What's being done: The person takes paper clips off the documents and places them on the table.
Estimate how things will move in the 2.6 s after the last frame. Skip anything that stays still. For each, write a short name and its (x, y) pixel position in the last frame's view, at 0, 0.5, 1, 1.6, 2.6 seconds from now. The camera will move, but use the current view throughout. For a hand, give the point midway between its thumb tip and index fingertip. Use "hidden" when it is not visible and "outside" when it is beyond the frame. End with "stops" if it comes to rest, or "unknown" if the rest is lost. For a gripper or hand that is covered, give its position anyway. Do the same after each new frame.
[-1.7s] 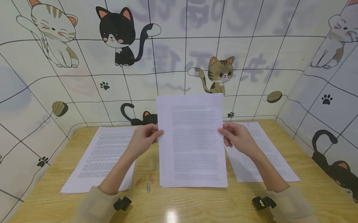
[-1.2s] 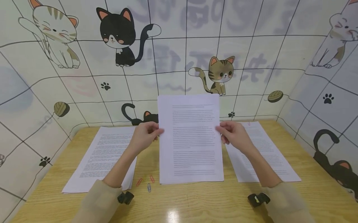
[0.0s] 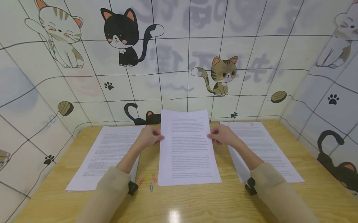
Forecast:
printed paper document: (187, 146) (187, 149) (186, 153) stops
left hand: (165, 139) (165, 142) (164, 144) (162, 146) (166, 138)

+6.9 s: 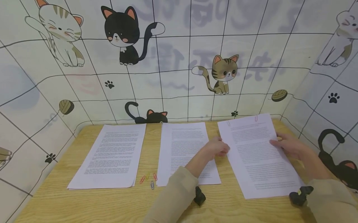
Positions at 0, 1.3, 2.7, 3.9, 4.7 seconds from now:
printed paper document: (257, 155) (253, 150) (221, 149) (205, 158) (202, 166)
yellow paper clip: (228, 123) (225, 113) (195, 102) (183, 113) (175, 123)
pink paper clip: (256, 118) (253, 108) (229, 101) (221, 112) (215, 118)
left hand: (228, 144) (228, 140) (194, 134) (179, 148) (168, 131)
right hand: (272, 138) (266, 131) (245, 130) (232, 142) (226, 145)

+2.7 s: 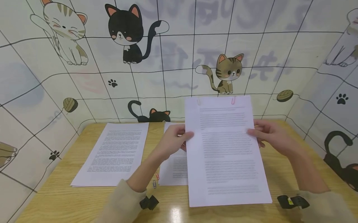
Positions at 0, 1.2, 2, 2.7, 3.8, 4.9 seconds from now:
printed paper document: (224, 149) (208, 159) (205, 167) (204, 171) stops
yellow paper clip: (199, 102) (187, 113) (179, 123) (174, 130) (172, 133) (163, 126)
pink paper clip: (233, 101) (226, 112) (219, 118) (214, 123) stops
left hand: (197, 134) (182, 148) (171, 130) (170, 125) (173, 130) (163, 121)
right hand: (249, 130) (236, 143) (230, 146) (227, 150) stops

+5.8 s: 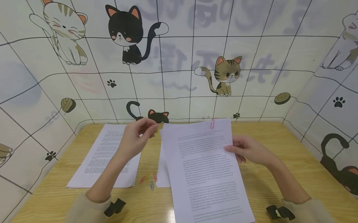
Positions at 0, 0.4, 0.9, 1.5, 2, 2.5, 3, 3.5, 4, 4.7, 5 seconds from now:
yellow paper clip: (156, 133) (152, 144) (148, 158) (146, 174) (144, 183) (141, 188) stops
left hand: (159, 128) (156, 140) (153, 155) (150, 170) (147, 181) (146, 185) (146, 179) (148, 165) (147, 148) (154, 133) (162, 128)

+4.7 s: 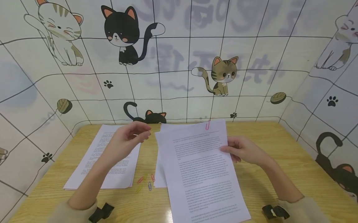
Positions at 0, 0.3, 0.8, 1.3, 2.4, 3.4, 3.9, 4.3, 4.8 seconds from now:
pink paper clip: (208, 126) (207, 126) (207, 126) (206, 127) (205, 128) (205, 123) (199, 118) (192, 124) (180, 131)
left hand: (152, 133) (159, 128) (175, 127) (193, 125) (210, 125) (207, 119) (201, 116) (194, 121) (183, 128)

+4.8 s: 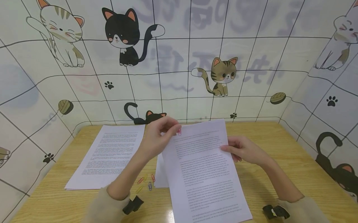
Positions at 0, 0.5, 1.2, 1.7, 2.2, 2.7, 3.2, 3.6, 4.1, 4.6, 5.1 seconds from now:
printed paper document: (202, 170) (202, 170) (202, 170) (202, 170) (202, 170) (202, 170) (202, 170) (202, 169) (202, 167) (202, 163) (205, 160)
pink paper clip: (180, 131) (166, 142) (150, 157) (144, 166) (141, 172) (143, 174) stops
left hand: (182, 128) (169, 140) (155, 155) (147, 163) (145, 168) (145, 170) (146, 166) (152, 160) (162, 148) (169, 151) (176, 152)
right hand: (223, 150) (223, 149) (223, 149) (223, 149) (223, 149) (223, 149) (223, 149) (224, 148) (226, 145) (227, 141) (229, 139)

